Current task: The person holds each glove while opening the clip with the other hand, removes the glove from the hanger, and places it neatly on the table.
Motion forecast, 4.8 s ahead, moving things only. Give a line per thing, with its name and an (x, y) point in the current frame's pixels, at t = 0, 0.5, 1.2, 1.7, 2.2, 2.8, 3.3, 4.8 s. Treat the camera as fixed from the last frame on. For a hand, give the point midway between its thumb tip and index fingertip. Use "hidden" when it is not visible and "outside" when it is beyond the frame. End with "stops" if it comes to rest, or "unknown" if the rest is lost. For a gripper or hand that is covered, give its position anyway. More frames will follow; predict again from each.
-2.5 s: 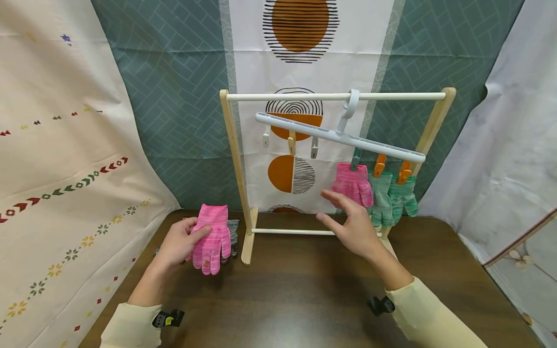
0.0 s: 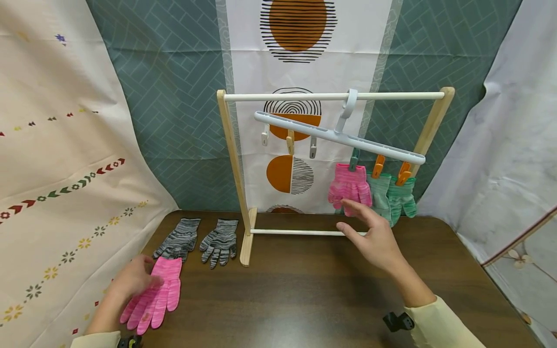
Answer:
pink knit glove: (350, 187) (350, 187) (350, 187) (350, 187) (350, 187) (350, 187) (350, 189) (344, 207)
left hand: (153, 271) (164, 248) (213, 230) (245, 218) (280, 203) (318, 188) (339, 178) (343, 189)
right hand: (338, 214) (344, 210) (352, 205) (356, 200) (359, 195) (361, 186) (360, 181) (354, 162)

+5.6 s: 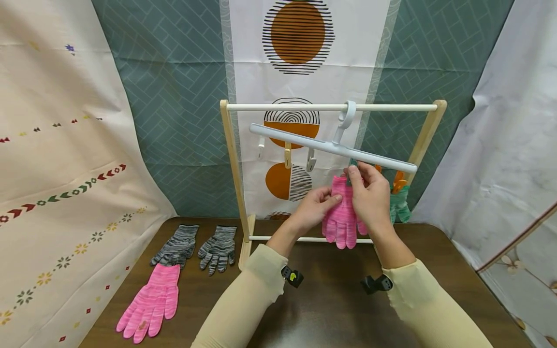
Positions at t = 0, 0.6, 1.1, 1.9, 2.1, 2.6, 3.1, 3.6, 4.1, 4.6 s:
pink knit glove: (342, 213) (342, 214) (342, 217) (331, 223) (327, 225) (314, 228) (308, 227) (301, 225) (291, 227) (280, 232)
left hand: (341, 197) (341, 199) (337, 203) (326, 209) (321, 210) (309, 212) (302, 212) (295, 211) (285, 214) (273, 218)
right hand: (349, 164) (348, 164) (349, 164) (352, 164) (352, 164) (353, 165) (354, 168) (355, 171) (354, 177) (346, 190)

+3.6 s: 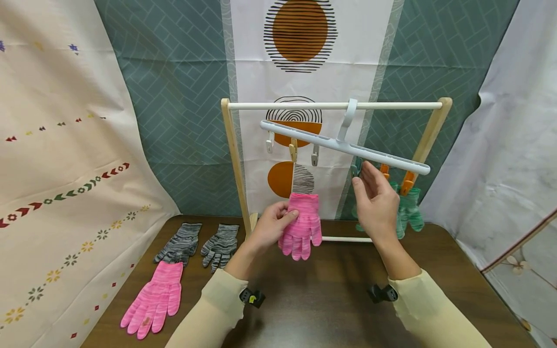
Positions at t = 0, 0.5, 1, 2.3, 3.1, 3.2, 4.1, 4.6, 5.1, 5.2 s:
pink knit glove: (302, 225) (291, 228) (279, 233) (246, 256) (224, 280) (222, 283) (215, 294) (215, 294) (214, 289) (214, 289)
left hand: (296, 211) (286, 214) (275, 217) (241, 239) (220, 265) (219, 267) (209, 278) (207, 275) (210, 258) (213, 254)
right hand: (357, 170) (356, 177) (347, 190) (343, 210) (349, 213) (350, 213) (356, 219) (361, 221) (368, 218) (370, 218)

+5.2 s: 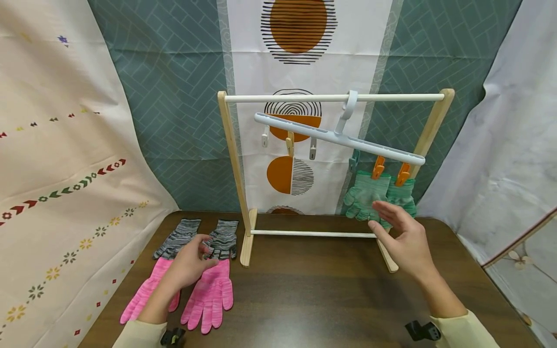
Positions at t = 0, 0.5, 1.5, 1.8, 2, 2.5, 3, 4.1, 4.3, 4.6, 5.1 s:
green knit glove: (366, 194) (366, 194) (366, 194) (366, 194) (366, 194) (366, 194) (370, 201) (367, 219) (367, 222) (366, 224) (364, 226)
left hand: (211, 251) (236, 234) (299, 213) (316, 204) (324, 201) (342, 191) (358, 184) (364, 198) stops
right hand: (371, 214) (379, 208) (386, 200) (387, 197) (387, 196) (388, 191) (384, 187) (382, 178) (383, 175) (381, 171) (380, 167)

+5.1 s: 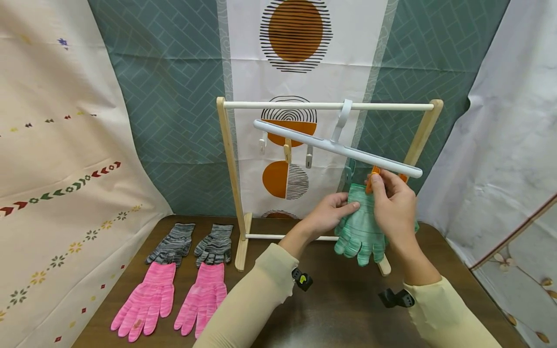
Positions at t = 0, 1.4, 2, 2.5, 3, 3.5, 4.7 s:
green knit glove: (360, 225) (356, 227) (346, 231) (337, 236) (322, 238) (306, 241) (280, 254)
left hand: (359, 205) (351, 213) (341, 219) (331, 222) (314, 224) (299, 226) (271, 239)
right hand: (374, 171) (372, 172) (373, 171) (375, 170) (375, 172) (377, 175) (379, 191)

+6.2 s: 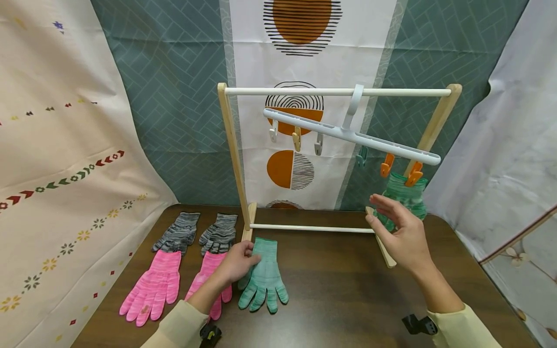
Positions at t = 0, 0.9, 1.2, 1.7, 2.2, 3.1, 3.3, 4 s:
green knit glove: (264, 276) (266, 285) (268, 291) stops
green knit glove: (403, 195) (403, 195) (403, 195) (403, 195) (403, 195) (403, 195) (399, 203) (386, 207)
left hand: (256, 256) (253, 262) (252, 261) (256, 248) (268, 235) (292, 227) (299, 224) (333, 214)
right hand: (368, 208) (386, 214) (393, 214) (408, 206) (427, 191) (416, 173) (413, 173) (402, 175)

